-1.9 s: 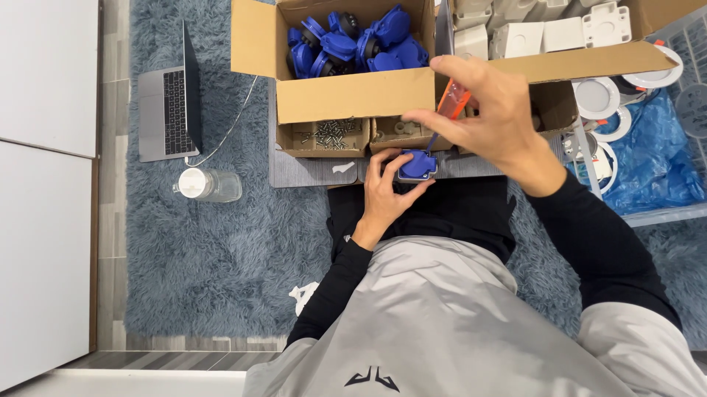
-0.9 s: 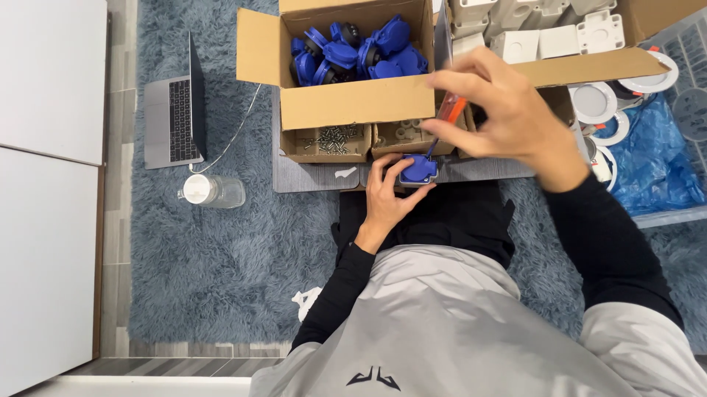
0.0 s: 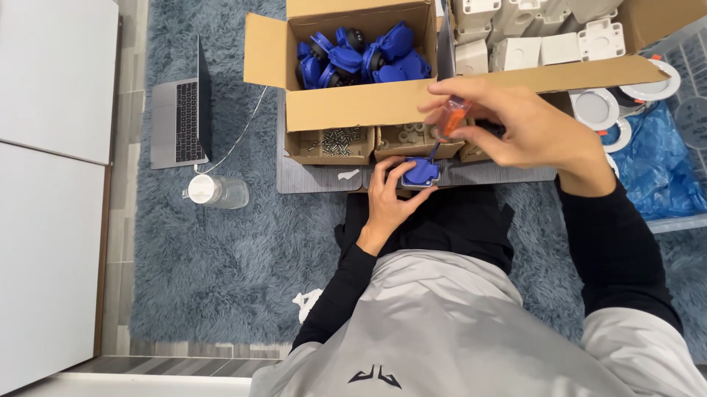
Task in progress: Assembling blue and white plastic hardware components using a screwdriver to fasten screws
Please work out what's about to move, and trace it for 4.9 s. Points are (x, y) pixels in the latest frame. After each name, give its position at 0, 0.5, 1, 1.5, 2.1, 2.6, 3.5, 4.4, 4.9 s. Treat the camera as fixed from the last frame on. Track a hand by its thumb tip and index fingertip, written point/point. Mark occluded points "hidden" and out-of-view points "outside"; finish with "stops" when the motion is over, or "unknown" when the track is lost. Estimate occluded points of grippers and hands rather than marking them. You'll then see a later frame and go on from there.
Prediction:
orange-handled screwdriver: (445, 126) (450, 120) (444, 121) (452, 124) (373, 141) (355, 142) (363, 148) (388, 145) (442, 160)
blue-capped white socket assembly: (421, 173) (420, 172) (418, 173) (417, 173) (411, 177) (420, 174) (435, 168) (411, 175) (411, 175)
left hand: (433, 185)/(412, 163) (433, 185)/(412, 162) (433, 185)/(411, 162) (431, 186)/(411, 162) (431, 188)/(412, 163) (430, 190)/(407, 165) (427, 190)/(408, 168) (386, 186)/(370, 164) (336, 169)/(333, 152)
right hand: (457, 126)/(430, 89) (417, 124)/(449, 81) (446, 127)/(436, 82) (433, 112)/(451, 88) (386, 146)/(409, 130) (352, 150)/(352, 141) (361, 154)/(362, 145) (410, 150)/(421, 144) (483, 161)/(497, 153)

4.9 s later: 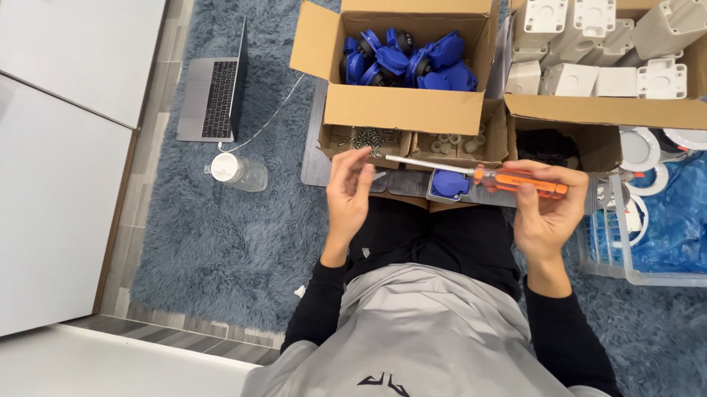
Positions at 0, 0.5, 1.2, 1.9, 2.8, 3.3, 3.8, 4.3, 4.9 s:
orange-handled screwdriver: (482, 175) (499, 181) (531, 179) (566, 187) (554, 166) (549, 158) (536, 156) stops
blue-capped white socket assembly: (450, 185) (450, 185) (450, 185) (449, 193) (458, 194) stops
small metal screw: (378, 156) (390, 163) (417, 184) (484, 214) (483, 196) hidden hidden hidden hidden
left hand: (370, 168)/(369, 150) (381, 170)/(382, 162) (407, 188)/(412, 183) (443, 212)/(463, 187) (461, 212)/(454, 181) (465, 213)/(453, 183) stops
right hand: (526, 183)/(542, 177) (551, 188)/(566, 181) (585, 174)/(612, 147) (602, 173)/(646, 141) (578, 157)/(619, 124) (564, 152)/(600, 117) (524, 159)/(566, 105) (522, 153)/(554, 108) (521, 149)/(557, 109)

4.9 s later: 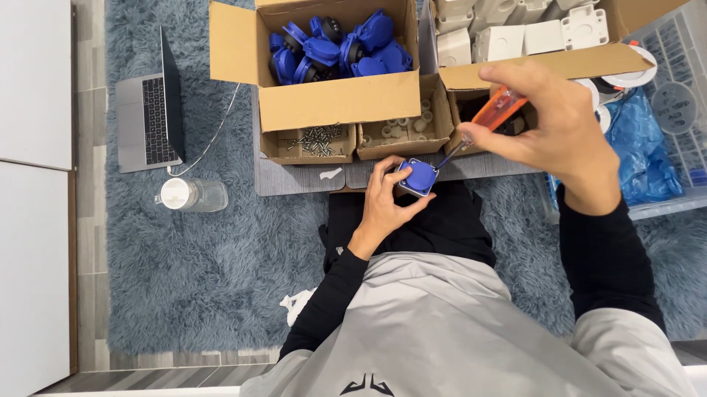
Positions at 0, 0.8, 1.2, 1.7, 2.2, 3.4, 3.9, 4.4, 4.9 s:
orange-handled screwdriver: (477, 127) (473, 130) (475, 132) (472, 134) (478, 133) (471, 132) (465, 135) (470, 138) (468, 147)
right hand: (462, 123)/(488, 76) (464, 130)/(482, 83) (440, 134)/(498, 77) (477, 151)/(472, 92) (444, 128)/(484, 88) (435, 127)/(473, 87) (469, 148)/(471, 99) (432, 154)/(466, 100) (482, 160)/(468, 117)

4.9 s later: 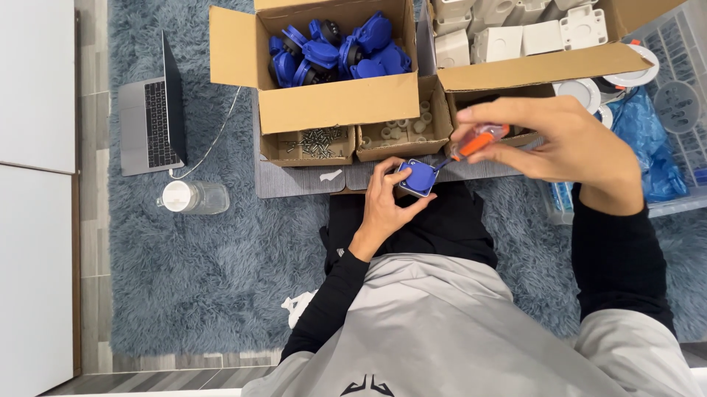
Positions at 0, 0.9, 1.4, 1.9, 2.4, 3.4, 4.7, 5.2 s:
orange-handled screwdriver: (466, 149) (463, 138) (463, 129) (457, 131) (338, 138) (427, 167) (464, 169) (510, 163)
blue-capped white socket assembly: (418, 178) (419, 177) (419, 175) (420, 173) (434, 160) (414, 171) (414, 171) (420, 170)
small metal screw: hidden hidden hidden hidden hidden (317, 165) (356, 183) (438, 202)
left hand: (433, 195)/(406, 170) (434, 196)/(406, 169) (437, 192)/(406, 169) (438, 192)/(410, 168) (422, 180)/(414, 162) (316, 179)/(302, 161) (351, 186)/(352, 181) (413, 188)/(419, 170)
right hand: (480, 161)/(465, 118) (466, 151)/(458, 108) (442, 133)/(478, 98) (494, 129)/(542, 100) (339, 147)/(354, 134) (462, 170)/(487, 159) (508, 164)/(524, 151) (527, 146)/(561, 107)

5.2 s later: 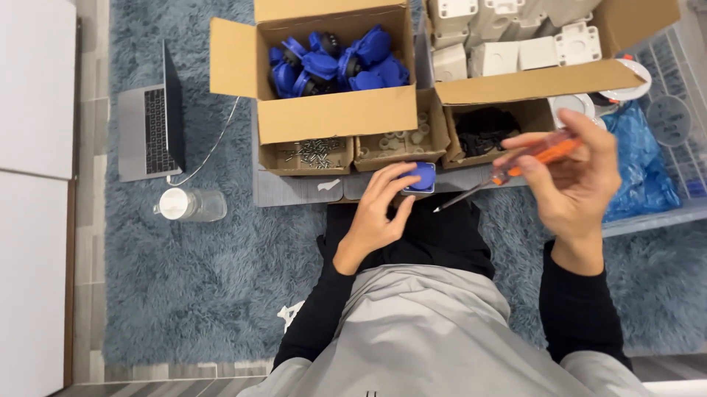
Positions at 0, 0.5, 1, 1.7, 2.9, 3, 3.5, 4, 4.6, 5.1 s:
orange-handled screwdriver: (508, 172) (524, 146) (497, 139) (479, 131) (479, 137) (477, 142) (473, 140) (475, 143) (476, 139) (474, 150)
small metal screw: (437, 210) (454, 181) hidden hidden hidden hidden hidden hidden hidden hidden
left hand: (412, 196)/(418, 178) (428, 196)/(428, 171) (435, 198)/(423, 175) stops
right hand: (524, 156)/(559, 118) (540, 133)/(580, 90) (502, 131)/(530, 87) (449, 120)/(494, 79) (490, 139)/(464, 92) (493, 145)/(470, 99) (451, 138)/(474, 103) (487, 149)/(459, 109) (445, 141)/(482, 107) (496, 151)/(463, 108)

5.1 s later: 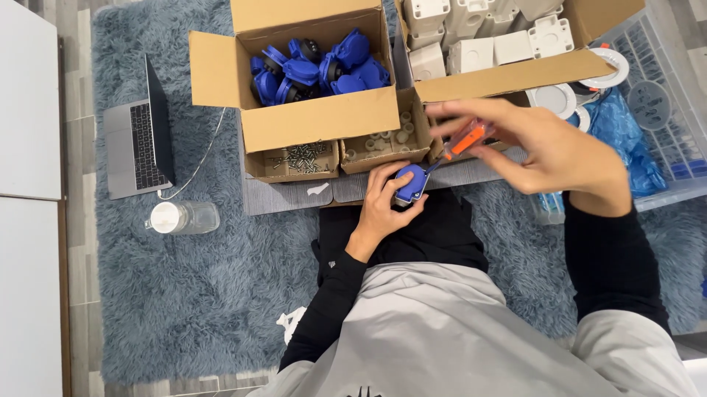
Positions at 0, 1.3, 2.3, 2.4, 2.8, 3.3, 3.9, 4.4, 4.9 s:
right hand: (476, 149)/(439, 108) (446, 153)/(446, 112) (447, 160)/(442, 112) (441, 156)/(444, 116) (420, 143)/(456, 96) (445, 154)/(447, 109) (416, 152)/(453, 98) (443, 142)/(455, 94) (425, 137)/(448, 88)

